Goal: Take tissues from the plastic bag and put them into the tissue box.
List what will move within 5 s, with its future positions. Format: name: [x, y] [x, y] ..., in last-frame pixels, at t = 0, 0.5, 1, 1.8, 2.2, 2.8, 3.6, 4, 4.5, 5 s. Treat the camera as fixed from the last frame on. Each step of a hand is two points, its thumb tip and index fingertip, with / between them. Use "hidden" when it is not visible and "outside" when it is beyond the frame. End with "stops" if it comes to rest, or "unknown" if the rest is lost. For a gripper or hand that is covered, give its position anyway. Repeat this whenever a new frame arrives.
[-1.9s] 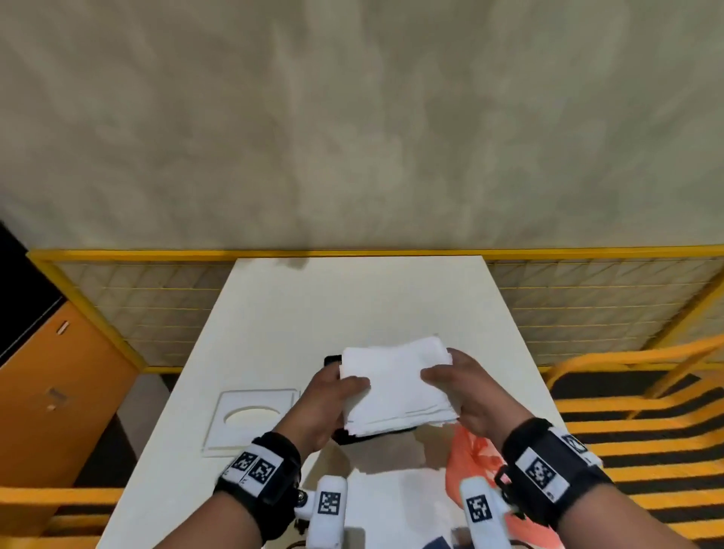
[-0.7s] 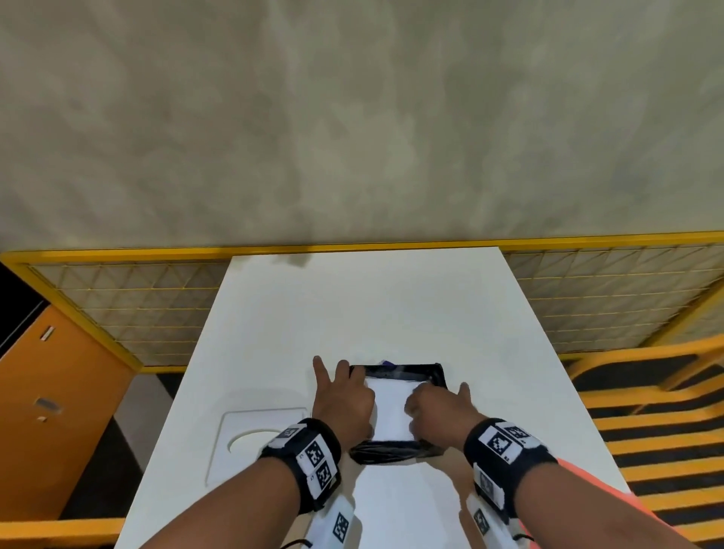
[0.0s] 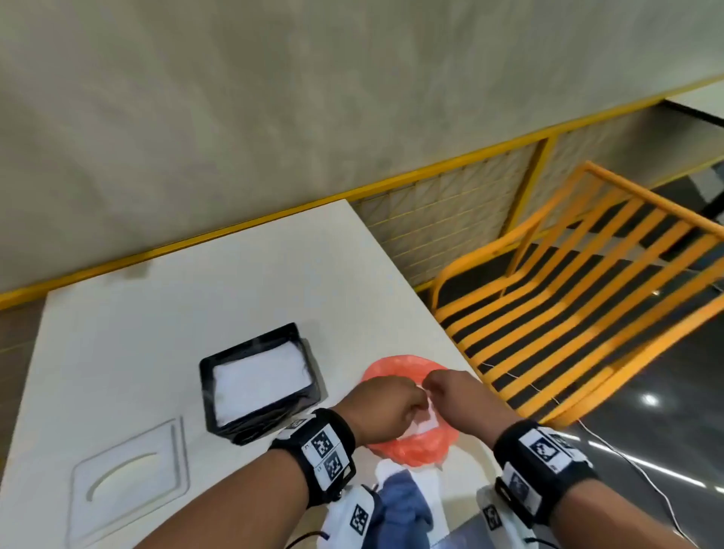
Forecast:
stack of white tissues: [424, 421] [428, 403] [430, 409] [423, 426] [419, 429] [339, 335] [309, 398] [274, 347] [292, 330] [265, 370]
orange plastic bag: [407, 410] [425, 420] [430, 430] [417, 438] [415, 437] [398, 433] [366, 433] stops
left hand: [411, 404]/[423, 404] [397, 415]/[415, 378] [398, 420]/[407, 403] [415, 437]/[417, 417] [387, 430]/[411, 412] [342, 346]/[338, 328] [299, 372]/[289, 348] [190, 363]/[264, 341] [237, 351]/[262, 339] [223, 380]/[196, 338]
right hand: [435, 386]/[423, 384] [451, 419]/[451, 396] [438, 430]/[438, 391] [432, 428]/[425, 417] [450, 440]/[438, 415] [455, 436]/[443, 408] [297, 370]/[289, 346] [257, 357]/[262, 308] [286, 324]/[291, 303] [288, 363]/[284, 344]

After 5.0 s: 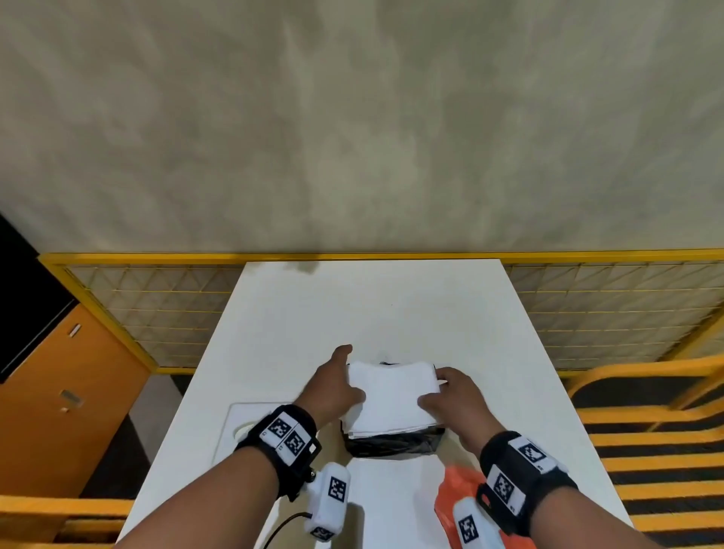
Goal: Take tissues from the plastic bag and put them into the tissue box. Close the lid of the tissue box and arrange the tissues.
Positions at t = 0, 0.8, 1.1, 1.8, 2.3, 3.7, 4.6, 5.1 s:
stack of white tissues: [391, 396] [383, 400] [378, 398] [358, 392] stops
white lid with oval slot: [249, 428] [249, 428] [249, 428] [249, 428] [259, 417] [373, 394] stops
black tissue box: [393, 435] [393, 435] [393, 435] [370, 404] [362, 404] [369, 426] [368, 431] [368, 432]
left hand: [363, 391]/[350, 344] [355, 420]/[361, 402] [345, 418]/[352, 398] [327, 417]/[314, 402] [280, 454]/[283, 426] [317, 393]/[329, 385] stops
right hand: [425, 402]/[424, 382] [422, 419]/[407, 417] [417, 414]/[405, 411] [403, 400]/[402, 379] [395, 410]/[397, 394] [424, 391]/[417, 381] stops

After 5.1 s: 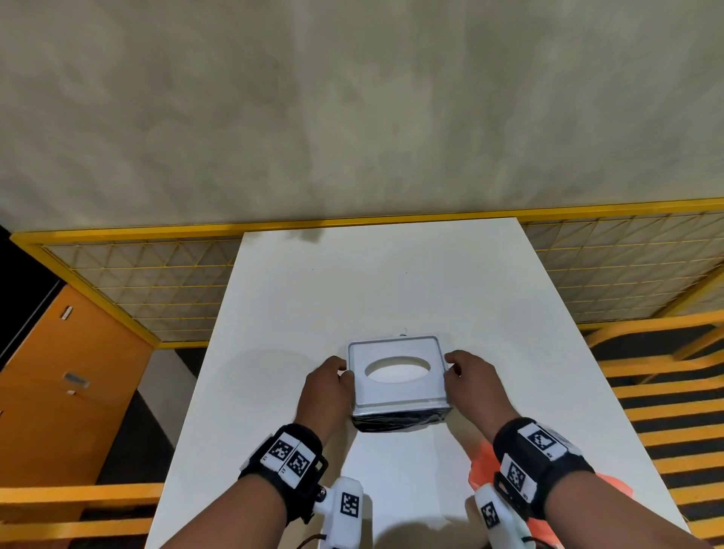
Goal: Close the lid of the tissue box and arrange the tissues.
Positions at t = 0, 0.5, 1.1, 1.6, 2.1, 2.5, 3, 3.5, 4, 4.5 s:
stack of white tissues: [397, 372] [397, 372] [397, 372] hidden hidden hidden [365, 392] [379, 402] [362, 405] [365, 374]
white lid with oval slot: [397, 375] [397, 374] [401, 402] [384, 399] [392, 400] [394, 401] [400, 406] [411, 404] [407, 404] [406, 399]
black tissue box: [399, 413] [399, 412] [404, 439] [407, 437] [410, 436] [410, 436] [414, 440] [415, 438] [412, 439] [408, 438]
left hand: [344, 370]/[348, 367] [345, 372]/[349, 373] [348, 427]/[352, 405] [388, 436]/[355, 369] [385, 440]/[357, 369] [385, 440]/[358, 369] [387, 441]/[363, 370] [387, 443]/[368, 388] stops
right hand: [457, 371]/[448, 357] [455, 374]/[447, 359] [462, 401]/[452, 386] [394, 392]/[386, 392] [405, 393]/[406, 393] [404, 393]/[407, 394] [407, 393]/[407, 397] [418, 361]/[421, 367] [403, 388]/[402, 372] [428, 391]/[430, 374]

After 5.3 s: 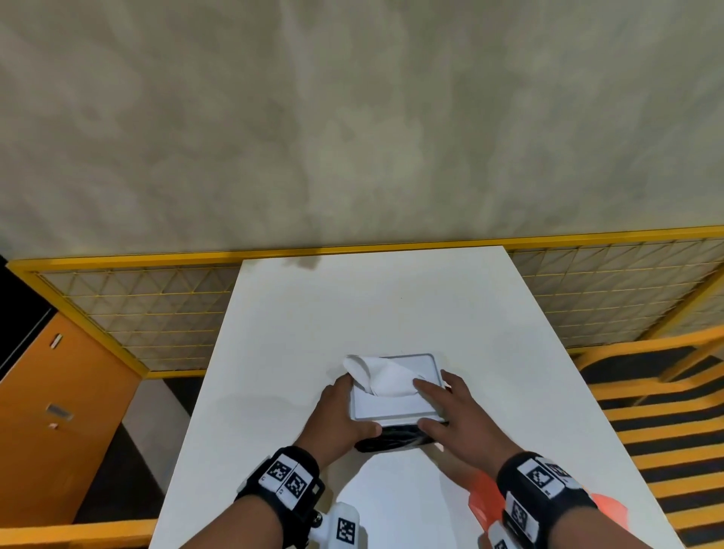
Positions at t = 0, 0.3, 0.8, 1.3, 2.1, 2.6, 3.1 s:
stack of white tissues: [382, 377] [382, 377] [382, 377] [372, 381] [381, 375] [390, 376] [389, 360]
white lid with oval slot: [396, 391] [396, 389] [392, 390] [383, 395] [397, 395] [394, 389] [394, 371]
black tissue box: [396, 430] [395, 430] [396, 429] [395, 430] [403, 428] [401, 428] [397, 409]
left hand: [381, 428]/[364, 381] [382, 428]/[362, 378] [380, 428]/[360, 379] [379, 430]/[354, 377] [380, 430]/[359, 381] [378, 431]/[357, 377] [373, 413]/[362, 373]
right hand: [423, 422]/[416, 382] [416, 420]/[411, 386] [402, 393]/[414, 366] [396, 376]/[384, 376] [385, 373]/[386, 338] [437, 374]/[430, 327] [435, 402]/[422, 369]

